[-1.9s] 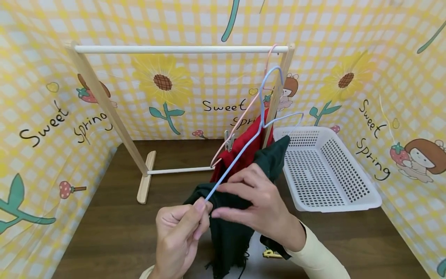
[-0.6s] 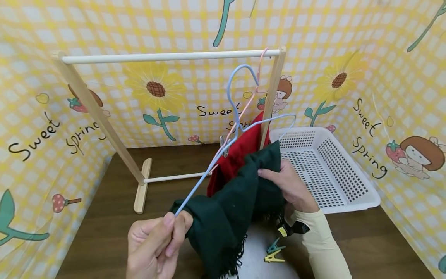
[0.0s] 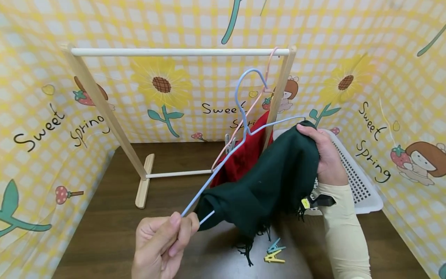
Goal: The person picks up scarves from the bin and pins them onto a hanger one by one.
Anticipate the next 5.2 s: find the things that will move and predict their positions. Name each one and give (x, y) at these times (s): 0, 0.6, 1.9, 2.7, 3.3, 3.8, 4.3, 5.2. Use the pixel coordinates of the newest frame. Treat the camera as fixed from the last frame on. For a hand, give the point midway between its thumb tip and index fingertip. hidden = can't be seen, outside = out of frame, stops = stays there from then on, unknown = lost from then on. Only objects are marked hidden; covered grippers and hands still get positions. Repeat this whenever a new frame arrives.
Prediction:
light blue wire hanger: (245, 138) (232, 135) (261, 140) (256, 138) (261, 141) (250, 139) (247, 131) (249, 135)
dark green fringed scarf: (263, 186) (253, 186) (240, 218) (241, 208) (246, 211) (241, 209) (245, 185) (249, 189)
left hand: (163, 231) (159, 232) (192, 230) (188, 226) (200, 225) (193, 220) (189, 218) (194, 215)
right hand: (289, 128) (290, 137) (220, 190) (226, 180) (224, 177) (225, 182) (216, 209) (210, 225)

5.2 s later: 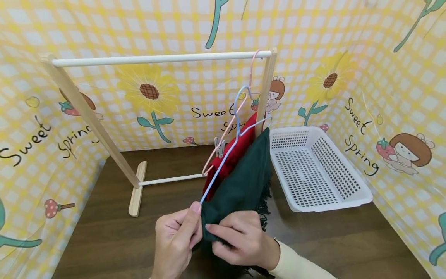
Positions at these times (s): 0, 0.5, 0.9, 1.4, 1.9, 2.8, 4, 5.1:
light blue wire hanger: (238, 139) (230, 140) (238, 141) (242, 143) (240, 141) (242, 141) (222, 137) (218, 138)
dark green fringed scarf: (240, 192) (231, 203) (234, 202) (235, 199) (239, 195) (242, 191) (230, 194) (224, 194)
left hand: (188, 222) (176, 233) (177, 241) (183, 238) (181, 237) (185, 235) (158, 231) (151, 234)

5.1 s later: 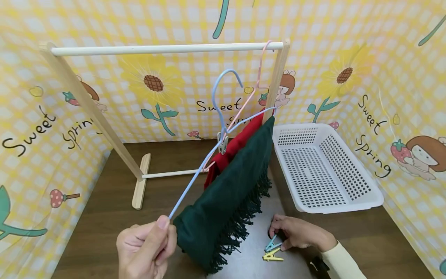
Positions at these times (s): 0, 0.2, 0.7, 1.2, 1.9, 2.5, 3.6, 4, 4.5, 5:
light blue wire hanger: (224, 136) (224, 137) (224, 138) (227, 139) (231, 140) (236, 142) (238, 138) (237, 137) (237, 136) (229, 133)
dark green fringed scarf: (229, 195) (229, 196) (227, 198) (227, 198) (225, 210) (223, 221) (225, 230) (225, 225) (225, 220) (229, 198)
teal clothespin: (272, 245) (271, 242) (262, 225) (250, 199) (222, 201) (192, 219) (187, 220) (193, 209) (195, 206) (192, 200)
left hand: (153, 235) (154, 236) (152, 238) (154, 238) (157, 236) (162, 235) (169, 223) (174, 218) (174, 217) (162, 218)
right hand: (268, 241) (267, 239) (259, 221) (251, 191) (224, 184) (199, 204) (186, 208) (190, 197) (197, 193) (245, 216)

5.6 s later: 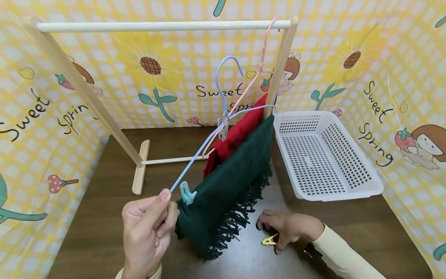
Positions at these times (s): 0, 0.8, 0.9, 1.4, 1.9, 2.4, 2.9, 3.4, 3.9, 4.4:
light blue wire hanger: (225, 121) (227, 123) (227, 123) (228, 126) (231, 128) (231, 129) (227, 126) (232, 131) stops
dark green fringed scarf: (229, 186) (229, 191) (229, 191) (229, 195) (230, 196) (228, 196) (224, 195) (227, 191) stops
teal clothespin: (187, 194) (188, 198) (187, 198) (189, 200) (190, 203) (190, 204) (185, 203) (190, 205) stops
yellow clothespin: (270, 241) (264, 233) (262, 229) (269, 180) (284, 133) (282, 123) (268, 166) (261, 201) (260, 203) (259, 205)
left hand: (154, 211) (154, 215) (153, 215) (155, 217) (155, 220) (155, 221) (149, 220) (154, 221) stops
right hand: (260, 239) (259, 231) (256, 227) (263, 181) (278, 133) (284, 124) (266, 162) (256, 196) (263, 196) (255, 200)

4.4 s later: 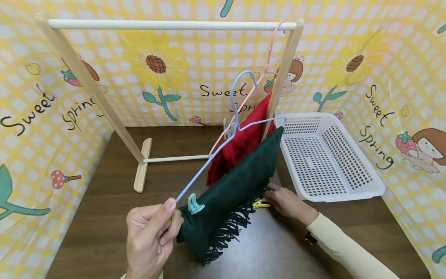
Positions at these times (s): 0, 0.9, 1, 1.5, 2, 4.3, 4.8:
yellow clothespin: (261, 205) (258, 188) (262, 179) (286, 139) (284, 133) hidden hidden
right hand: (256, 199) (257, 188) (260, 180) (283, 142) (286, 132) (278, 140) (269, 143)

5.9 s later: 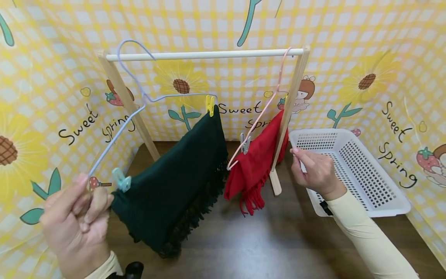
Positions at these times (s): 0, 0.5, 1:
light blue wire hanger: (146, 102) (168, 89) (177, 90)
dark green fringed scarf: (176, 184) (185, 168) (189, 167)
teal clothespin: (122, 181) (150, 152) (163, 147)
yellow clothespin: (210, 105) (214, 97) (215, 100)
left hand: (73, 196) (112, 159) (131, 151)

